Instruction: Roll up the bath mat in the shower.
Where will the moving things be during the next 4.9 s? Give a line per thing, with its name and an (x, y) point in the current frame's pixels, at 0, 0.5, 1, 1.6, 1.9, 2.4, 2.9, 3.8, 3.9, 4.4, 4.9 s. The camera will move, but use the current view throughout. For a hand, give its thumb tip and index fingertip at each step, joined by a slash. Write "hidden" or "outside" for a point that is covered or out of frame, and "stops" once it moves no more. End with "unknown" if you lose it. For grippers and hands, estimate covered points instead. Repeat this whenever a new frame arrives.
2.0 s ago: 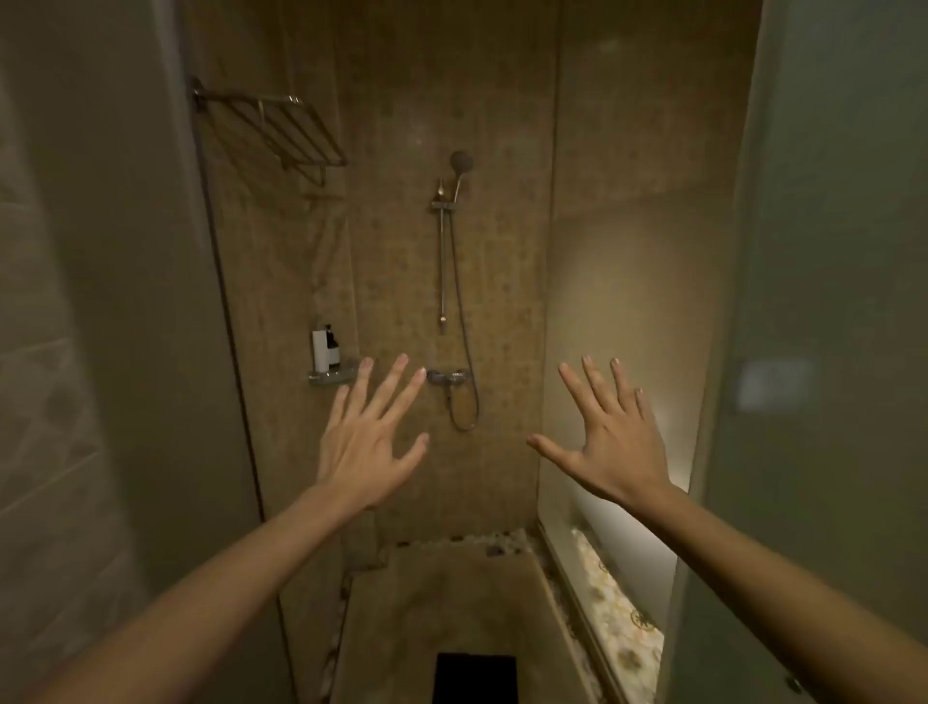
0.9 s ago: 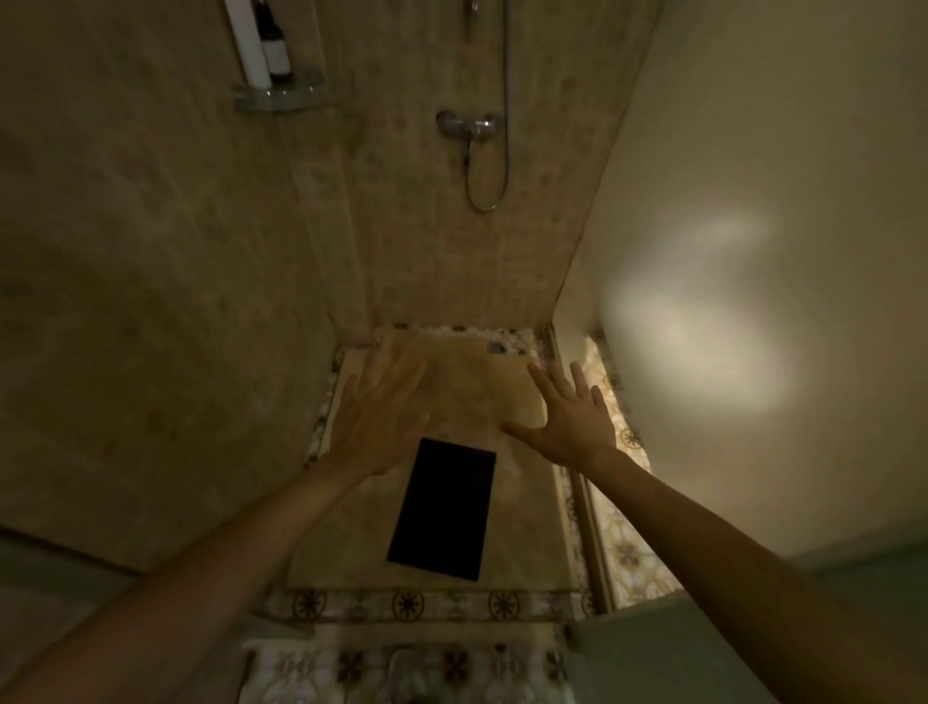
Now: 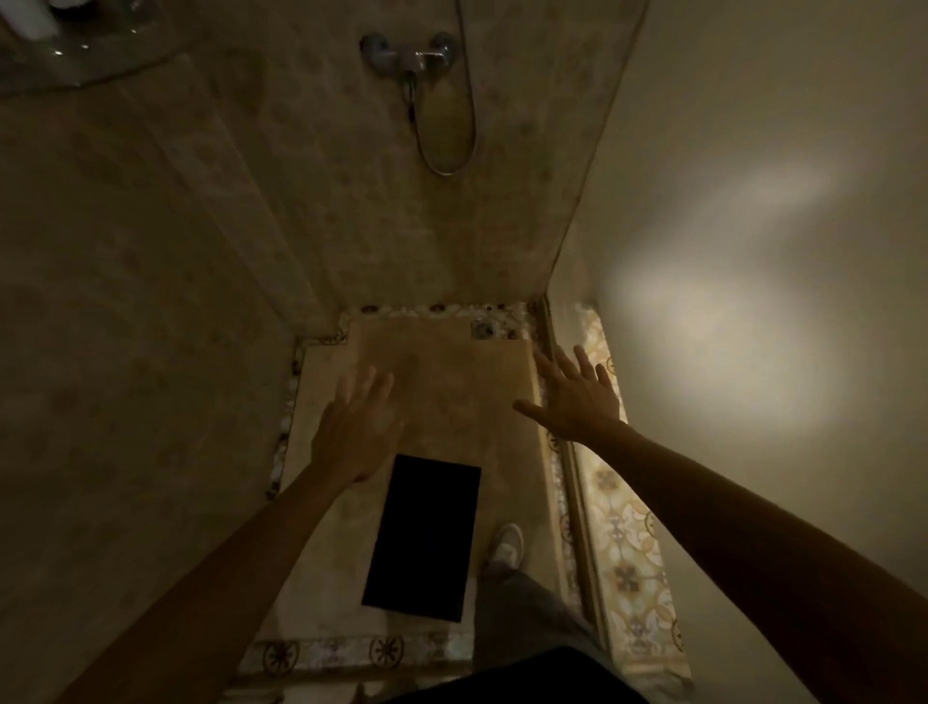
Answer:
left hand: (400, 419)/(386, 375) (450, 329)/(432, 295) (420, 285)/(398, 262) (378, 333)/(343, 340) (403, 351)/(371, 372) (446, 422)/(437, 457) (456, 460)/(443, 480) (446, 475)/(440, 484) (446, 475)/(438, 483) (441, 473)/(436, 484) (443, 482)/(440, 487)
right hand: (514, 402)/(538, 348) (533, 315)/(543, 275) (463, 252)/(446, 226) (373, 289)/(338, 289) (372, 320)/(344, 337) (403, 399)/(390, 420) (415, 454)/(418, 470) (413, 469)/(417, 479) (420, 471)/(425, 481) (428, 473)/(429, 484) (426, 479)/(426, 488)

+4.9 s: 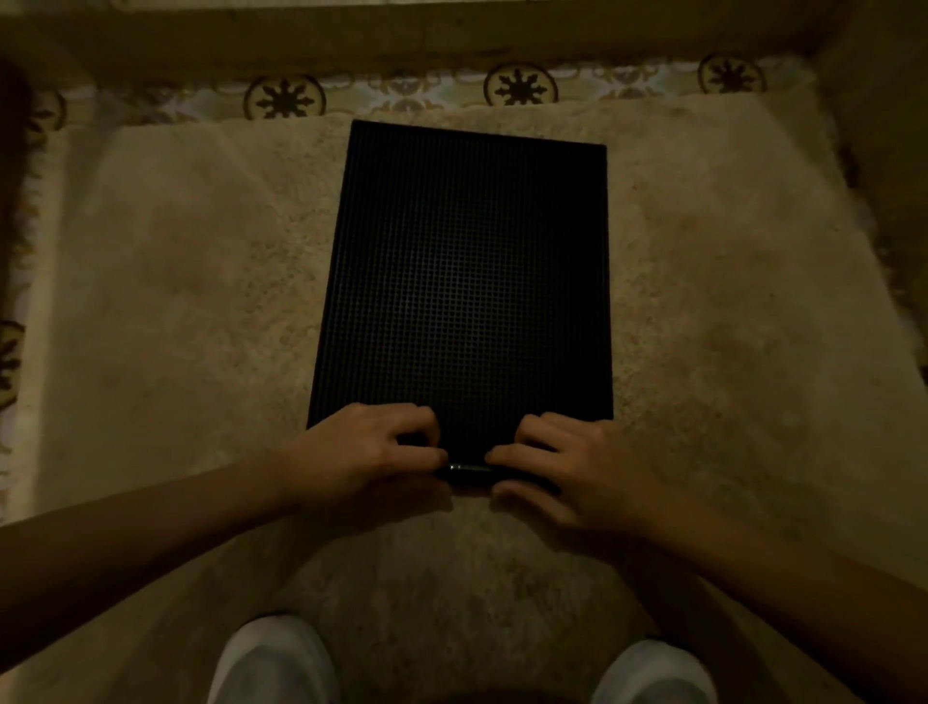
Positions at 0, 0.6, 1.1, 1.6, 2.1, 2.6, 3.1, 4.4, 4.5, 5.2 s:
black rubber bath mat: (468, 300) (467, 295) (469, 285) (471, 276) (472, 263) (474, 249) (477, 227) (480, 202) (483, 198) (483, 169)
left hand: (433, 472)/(443, 455) (428, 454)/(454, 428) (447, 387)/(433, 389) (450, 376)/(431, 371) (452, 328)/(428, 332) (467, 286)/(443, 298) (464, 232)/(441, 232) (468, 168)/(438, 172) (468, 164)/(438, 172) (462, 105)/(437, 123)
right hand: (499, 477)/(494, 448) (500, 437)/(520, 423) (477, 415)/(511, 395) (488, 335)/(512, 366) (493, 323)/(507, 338) (495, 309)/(508, 308) (518, 251)/(529, 261) (500, 157)/(514, 176) (503, 179)/(517, 170) (510, 128)/(529, 136)

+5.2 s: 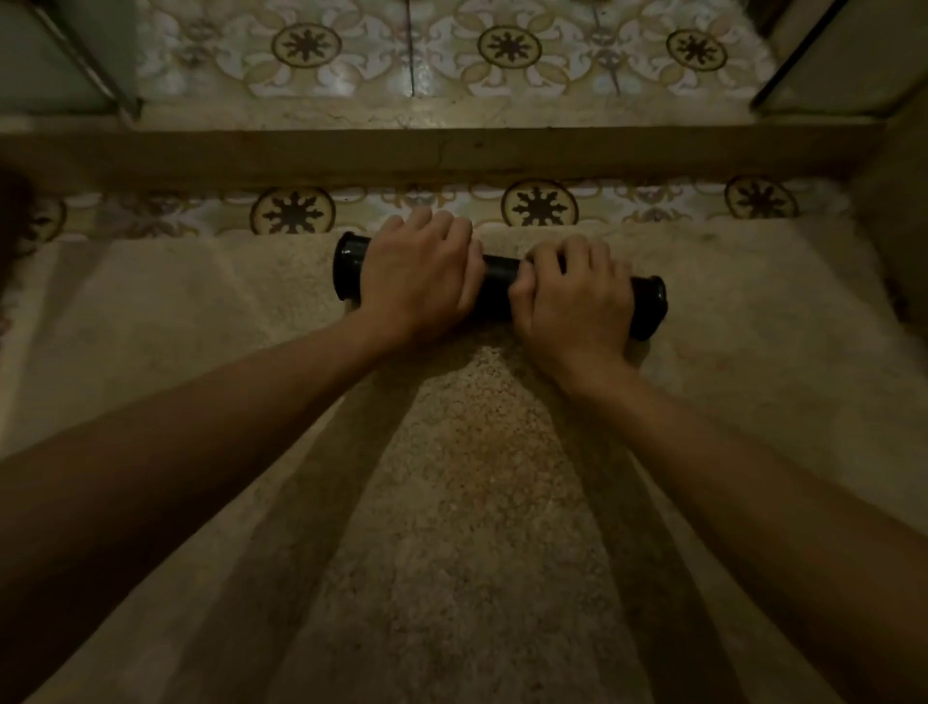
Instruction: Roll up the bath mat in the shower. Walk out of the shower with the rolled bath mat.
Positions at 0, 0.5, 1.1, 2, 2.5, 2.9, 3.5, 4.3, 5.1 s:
black rubber bath mat: (497, 287) (498, 274) (502, 302) (487, 350) hidden hidden hidden hidden hidden
left hand: (478, 241)/(450, 253) (499, 246)/(447, 257) (458, 337)/(445, 261) (373, 434)/(380, 316) unknown
right hand: (529, 265)/(549, 267) (499, 260)/(524, 237) (531, 337)/(564, 277) (579, 409)/(591, 309) unknown

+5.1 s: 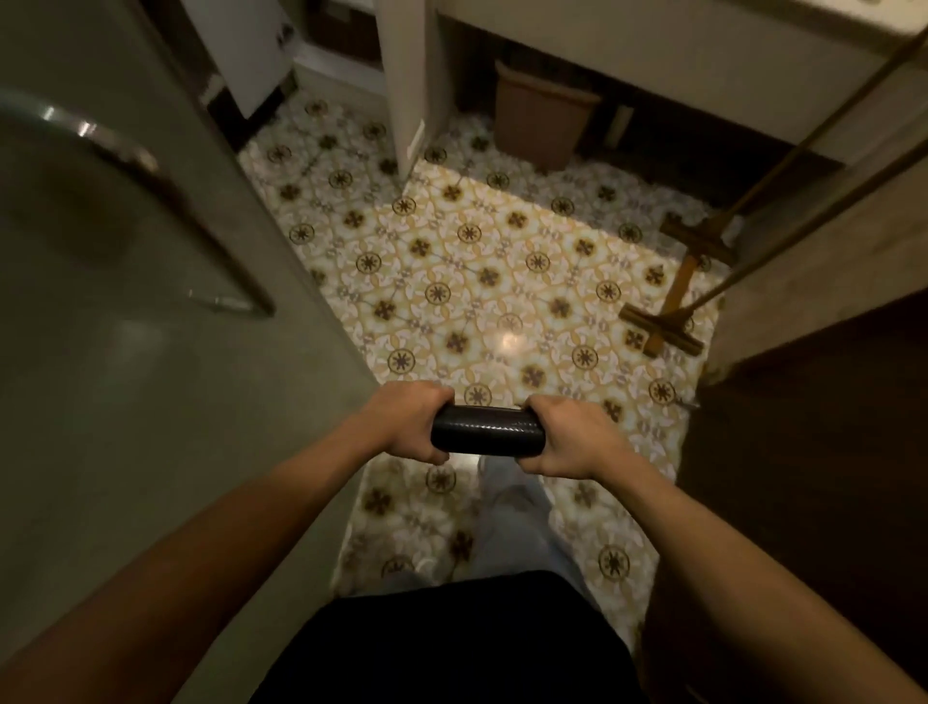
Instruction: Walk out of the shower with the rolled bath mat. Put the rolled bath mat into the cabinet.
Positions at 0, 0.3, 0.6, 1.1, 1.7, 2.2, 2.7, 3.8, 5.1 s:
black rubber bath mat: (487, 431) (496, 289) (447, 196) (339, 109) outside outside (300, 62) (329, 69) (336, 58)
left hand: (446, 459)/(445, 418) (463, 317)/(458, 286) (424, 225)/(414, 203) (326, 131)/(312, 122) (260, 13)/(253, 6) outside (281, 62)/(289, 55) (314, 75)/(328, 57) (313, 55)/(330, 41)
right hand: (522, 463)/(527, 424) (526, 308)/(526, 280) (475, 202)/(473, 183) (368, 109)/(357, 95) outside outside (309, 69)/(321, 62) (336, 81)/(342, 66) (349, 70)/(346, 45)

